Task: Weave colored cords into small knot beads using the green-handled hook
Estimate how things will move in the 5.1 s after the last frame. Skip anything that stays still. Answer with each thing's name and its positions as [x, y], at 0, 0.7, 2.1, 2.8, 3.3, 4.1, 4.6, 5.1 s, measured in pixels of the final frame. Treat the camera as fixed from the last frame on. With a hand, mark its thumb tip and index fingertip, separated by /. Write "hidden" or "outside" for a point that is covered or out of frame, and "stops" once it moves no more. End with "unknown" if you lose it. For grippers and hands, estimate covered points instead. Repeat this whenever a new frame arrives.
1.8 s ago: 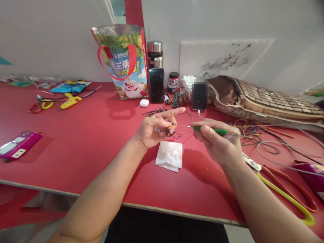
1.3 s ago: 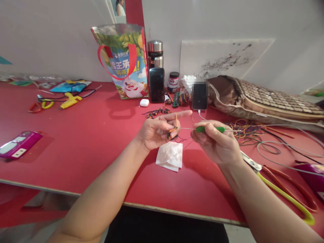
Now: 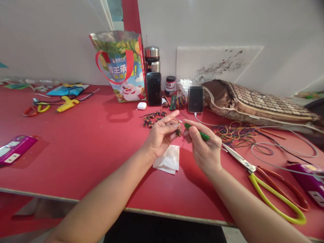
green-handled hook: [197, 132] [200, 133] [204, 131] [205, 133] [209, 133] [205, 132] [204, 132] [210, 133]
small multicolored cord knot bead: [178, 132] [176, 135] [177, 134] [172, 134] [165, 135] [180, 135] [176, 135] [166, 135]
left hand: [181, 123]/[182, 111] [182, 127]/[187, 110] [182, 127]/[184, 109] [176, 127]/[188, 114] [169, 129]/[186, 118] [185, 127]/[188, 114] [180, 128]/[188, 117] [170, 130]/[184, 124]
right hand: [190, 127]/[184, 122] [191, 128]/[184, 124] [198, 123]/[190, 124] [196, 127]/[187, 125] [199, 126]/[192, 127] [198, 123]/[191, 125] [197, 127]/[188, 125] [201, 124]/[193, 127]

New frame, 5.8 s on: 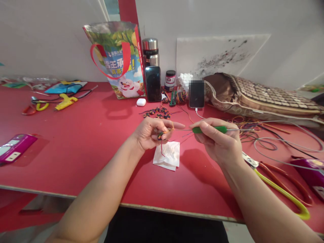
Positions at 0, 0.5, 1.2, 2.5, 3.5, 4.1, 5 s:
green-handled hook: [210, 130] [203, 128] [202, 129] [204, 122] [203, 124] [202, 124] [204, 127]
small multicolored cord knot bead: [160, 135] [182, 136] [178, 129] [184, 122] [183, 121] [181, 123] [180, 126]
left hand: [166, 131]/[184, 130] [189, 133]/[191, 118] [187, 141]/[192, 115] [186, 126]/[184, 112] [184, 127]/[184, 111] [184, 128]/[182, 112] [188, 128]/[185, 115]
right hand: [199, 122]/[194, 127] [191, 122]/[188, 122] [184, 128]/[180, 123] [190, 117]/[193, 116] [189, 119]/[191, 118] [187, 121]/[190, 119] [184, 123]/[186, 121]

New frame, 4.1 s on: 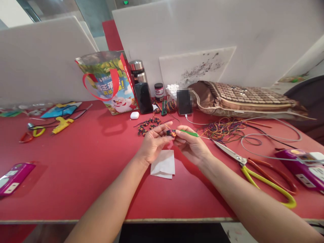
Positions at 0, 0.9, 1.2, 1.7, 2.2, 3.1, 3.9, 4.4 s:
left hand: [174, 138]/[172, 124] [178, 138]/[175, 125] [174, 139]/[175, 126] [176, 139]/[176, 125] [175, 136]/[174, 125] [171, 128]/[173, 125] [177, 137]/[170, 121] [172, 135]/[172, 123]
right hand: [176, 132]/[179, 130] [174, 134]/[175, 132] [175, 134]/[174, 133] [175, 135]/[174, 133] [176, 132]/[176, 129] [175, 133]/[177, 129] [175, 134]/[172, 129] [177, 133]/[176, 130]

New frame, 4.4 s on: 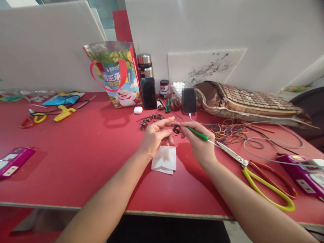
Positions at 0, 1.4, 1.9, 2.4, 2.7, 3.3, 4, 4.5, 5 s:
green-handled hook: [197, 134] [201, 130] [200, 131] [199, 132] [200, 133] [201, 133] [201, 132] [196, 133] [184, 129]
small multicolored cord knot bead: [177, 129] [179, 127] [178, 127] [176, 129] [175, 130] [176, 129] [177, 131] [174, 131] [162, 122]
left hand: [176, 130]/[176, 119] [180, 130]/[176, 118] [177, 129]/[175, 116] [176, 121]/[176, 120] [173, 117]/[179, 126] [171, 117]/[178, 128] [176, 133]/[182, 127] [175, 130]/[179, 127] [169, 122]/[167, 117]
right hand: [181, 128]/[180, 126] [185, 124]/[187, 122] [183, 126]/[185, 124] [182, 128]/[183, 125] [182, 129]/[182, 126] [182, 128]/[182, 125] [183, 127]/[183, 125] [180, 129]/[180, 126] [168, 124]/[167, 120]

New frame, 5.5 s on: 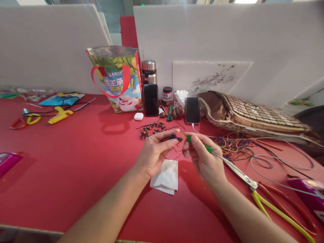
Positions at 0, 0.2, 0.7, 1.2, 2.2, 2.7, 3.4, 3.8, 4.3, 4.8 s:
green-handled hook: [199, 144] [200, 143] [203, 146] [198, 143] [203, 146] [206, 147] [215, 146] [214, 146] [214, 147] [202, 156]
small multicolored cord knot bead: [176, 138] [175, 138] [173, 137] [176, 140] [185, 145] [186, 150] [180, 145] [179, 144] [180, 144] [177, 141]
left hand: [180, 141]/[178, 132] [180, 140]/[177, 130] [180, 138]/[174, 127] [183, 143]/[179, 131] [188, 147]/[185, 136] [189, 154]/[190, 142] [186, 148]/[186, 138] [186, 146]/[184, 136] [186, 146]/[187, 137] [182, 141]/[177, 133]
right hand: [192, 137]/[186, 136] [195, 135]/[186, 135] [196, 136]/[187, 137] [197, 134]/[186, 135] [193, 138]/[189, 135] [208, 129]/[193, 145] [213, 128]/[199, 145] [213, 127]/[198, 143] [212, 130]/[197, 145] [186, 149]/[180, 144]

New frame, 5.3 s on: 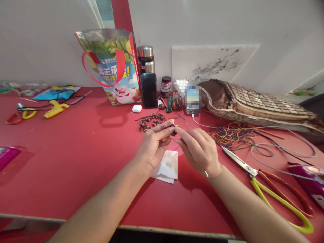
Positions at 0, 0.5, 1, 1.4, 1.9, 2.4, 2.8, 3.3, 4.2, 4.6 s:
green-handled hook: [193, 154] [194, 150] [204, 145] [206, 141] [209, 136] [208, 135] [204, 135] [200, 135] [198, 137] [197, 138]
small multicolored cord knot bead: [173, 130] [172, 126] [174, 132] [174, 132] [175, 136] [180, 138] [179, 131] [178, 132] [175, 131] [175, 131]
left hand: [177, 127]/[173, 122] [173, 126]/[175, 120] [174, 130]/[177, 130] [176, 130]/[176, 129] [177, 135]/[178, 135] [187, 137]/[182, 135] [181, 132]/[180, 126] [182, 130]/[178, 127] [180, 124]/[179, 124] [178, 129]/[176, 123]
right hand: [177, 140]/[171, 127] [180, 139]/[174, 130] [186, 134]/[181, 139] [189, 132]/[183, 138] [191, 130]/[188, 135] [194, 130]/[188, 134] [194, 127]/[187, 129] [192, 125]/[183, 126] [190, 128]/[181, 129] [192, 128]/[181, 132]

